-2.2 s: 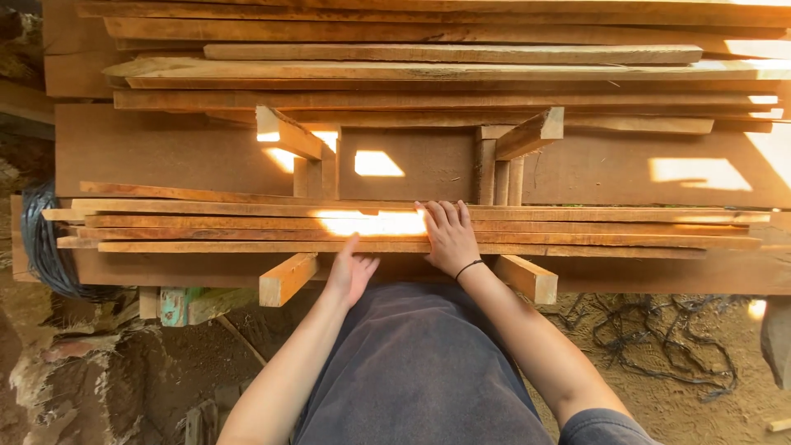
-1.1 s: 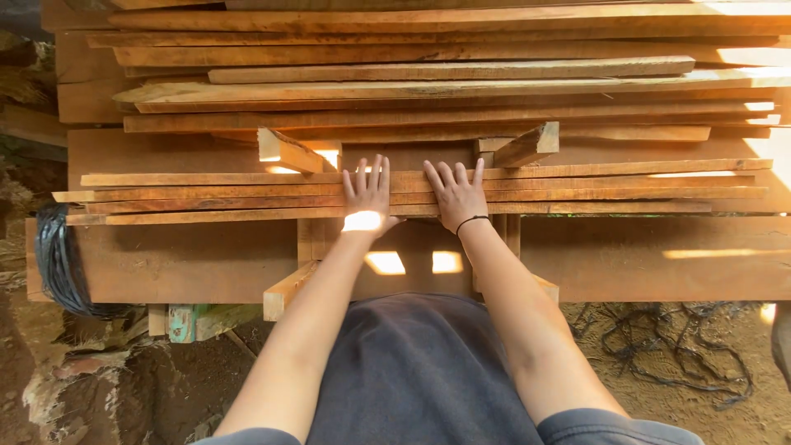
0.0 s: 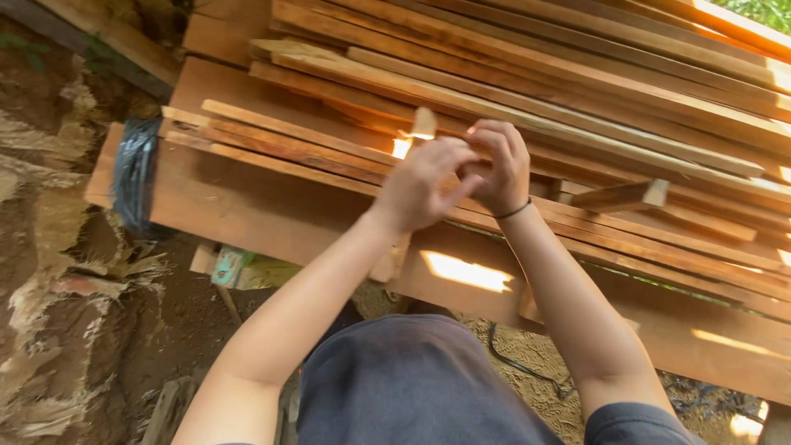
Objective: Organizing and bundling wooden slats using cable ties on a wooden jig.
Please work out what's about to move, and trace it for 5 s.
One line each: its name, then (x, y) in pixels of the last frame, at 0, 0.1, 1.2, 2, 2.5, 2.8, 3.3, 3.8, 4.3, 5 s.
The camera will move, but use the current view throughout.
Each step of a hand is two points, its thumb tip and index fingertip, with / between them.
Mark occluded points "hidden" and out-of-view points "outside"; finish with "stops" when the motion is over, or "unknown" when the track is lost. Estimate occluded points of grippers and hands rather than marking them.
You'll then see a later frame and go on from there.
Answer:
black plastic tie strip: hidden hidden hidden (206, 108) (382, 200) (386, 205) (387, 198) (388, 190) (351, 168) (370, 169)
left hand: (484, 180)/(483, 157) (422, 167)/(415, 140) (156, 175)/(153, 170) (263, 175)/(268, 180) (334, 207)/(343, 202) (339, 204)/(345, 196) (362, 213)/(358, 208) (374, 218)/(374, 221) (356, 191)/(358, 192) (371, 167)/(368, 165)
right hand: (447, 159)/(467, 133) (398, 166)/(414, 128) (187, 201)/(192, 193) (240, 116)/(238, 111) (379, 165)/(377, 168) (371, 168)/(380, 169) (366, 147)/(366, 149) (387, 162)/(381, 161) (367, 168)/(364, 167) (372, 165)/(373, 173)

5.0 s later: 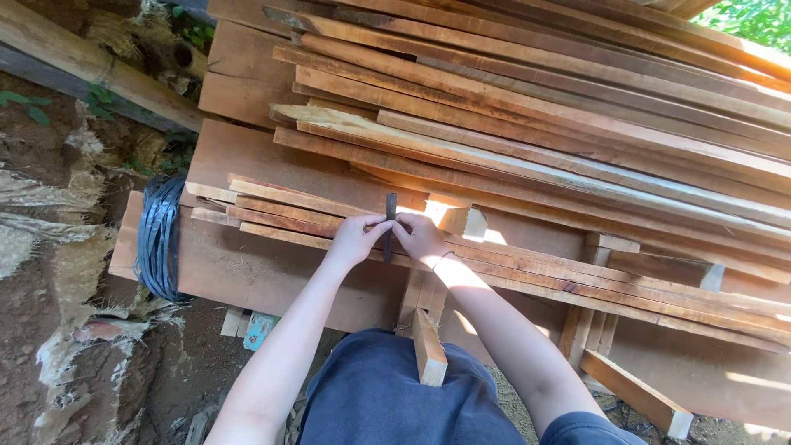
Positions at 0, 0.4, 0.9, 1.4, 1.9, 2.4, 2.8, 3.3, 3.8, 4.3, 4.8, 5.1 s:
left hand: (391, 227)/(386, 221) (392, 221)/(389, 222) (391, 224)/(391, 227) (398, 228)/(391, 248) (387, 257)/(385, 275) (390, 236)/(398, 253) (391, 251)/(392, 267) (394, 213)/(390, 222) (397, 245)/(396, 264) (390, 222)/(383, 239) (395, 226)/(383, 240) (377, 224)/(375, 236)
right hand: (392, 224)/(393, 233) (395, 211)/(400, 207) (403, 231)/(396, 230) (397, 211)/(390, 220) (393, 206)/(400, 211) (388, 205)/(392, 200) (388, 193)/(392, 202) (387, 193)/(390, 203) (391, 198)/(391, 204) (389, 198)/(392, 190) (388, 202)/(386, 203) (386, 208)/(384, 216)

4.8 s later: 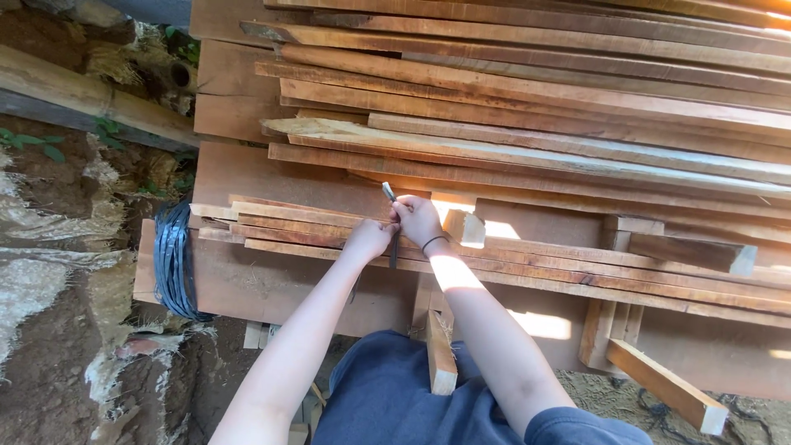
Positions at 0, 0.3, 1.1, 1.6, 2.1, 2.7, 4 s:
left hand: (398, 230)/(388, 244) (380, 230)/(379, 242) (380, 215)/(383, 213) (386, 216)/(385, 215) (393, 218)/(390, 217) (390, 213)/(389, 221) (380, 206)/(376, 205)
right hand: (390, 206)/(388, 206) (388, 212)/(387, 220) (393, 206)/(391, 212) (392, 211)/(397, 206) (399, 221)/(398, 221) (397, 225)/(399, 217) (421, 232)/(402, 217)

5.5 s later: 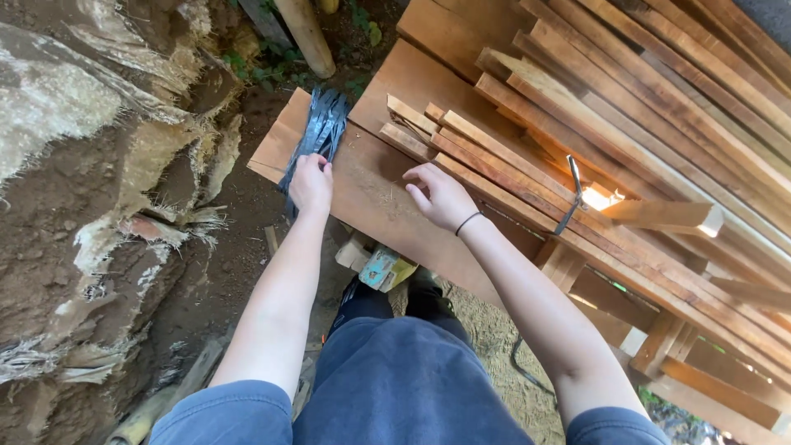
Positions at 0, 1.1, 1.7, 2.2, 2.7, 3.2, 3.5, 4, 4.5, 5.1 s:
black plastic tie strip: hidden (315, 160) (413, 146) (652, 239) (764, 349) (650, 359) (603, 396) (666, 293) (723, 301) (718, 334)
left hand: (329, 169)/(325, 167) (320, 161)/(314, 163) (412, 191)/(410, 182) (596, 228)/(589, 221) (739, 329)/(725, 315) (697, 301)/(676, 280) (669, 295)/(653, 280) (685, 311)/(647, 291) (721, 314)/(710, 312) (719, 327)/(706, 324)
right hand: (410, 189)/(407, 178) (385, 186)/(384, 178) (411, 153)/(406, 149) (653, 250)/(649, 221) (773, 351)/(752, 341) (656, 379)/(643, 373) (614, 352)/(604, 350) (615, 335)/(605, 332) (662, 357)/(647, 359) (732, 346)/(715, 339)

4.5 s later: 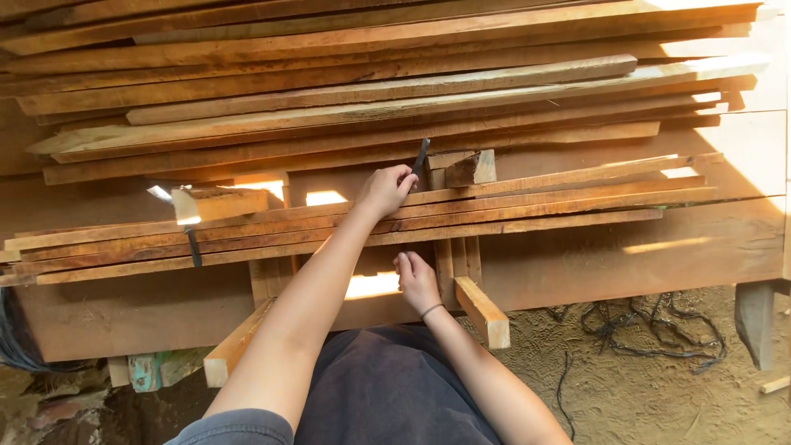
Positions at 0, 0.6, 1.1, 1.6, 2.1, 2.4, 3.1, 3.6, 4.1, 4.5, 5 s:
black plastic tie strip: (418, 163) (402, 209) (412, 178) (411, 181) (407, 196) (408, 207) (403, 211) (406, 206) (403, 206) (399, 198) (412, 201)
left hand: (413, 180)/(414, 183) (402, 201)/(399, 202) (401, 189)/(398, 192) (416, 182)/(417, 194) (411, 192)/(412, 196) (411, 205)/(410, 198) (409, 199)/(406, 201) (412, 184)/(416, 196) (404, 189)/(412, 194) (392, 176)/(393, 188) (408, 199)/(410, 197)
right hand: (403, 257)/(394, 267) (412, 215)/(395, 218) (393, 205)/(398, 199) (400, 203)/(401, 211) (412, 197)/(404, 198) (410, 195)/(411, 199) (405, 221)/(402, 212) (405, 211)/(401, 228) (397, 224)/(390, 233) (400, 200)/(408, 204) (407, 210)/(418, 190)

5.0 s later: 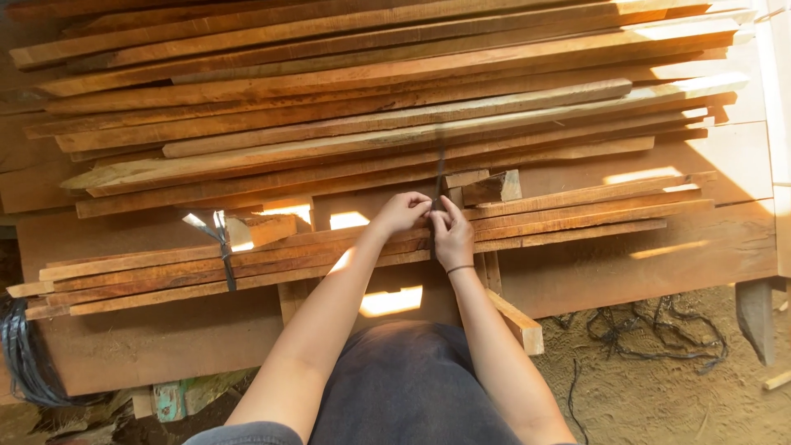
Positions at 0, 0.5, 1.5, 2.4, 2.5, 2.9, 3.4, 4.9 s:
black plastic tie strip: (436, 208) (437, 219) (419, 220) (430, 201) (437, 201) (440, 226) (439, 221) (432, 224)
left hand: (430, 207)/(432, 205) (432, 207)/(438, 216) (416, 189)/(423, 195) (430, 173)/(440, 176) (427, 196)/(445, 186) (428, 219)/(433, 216) (437, 222)/(437, 218) (435, 212)/(430, 214)
right hand: (434, 217)/(443, 197) (441, 198)/(438, 194) (422, 236)/(417, 239) (427, 216)/(430, 213) (434, 214)/(429, 217) (437, 215)/(432, 217) (440, 225)/(437, 209) (437, 226)/(430, 214)

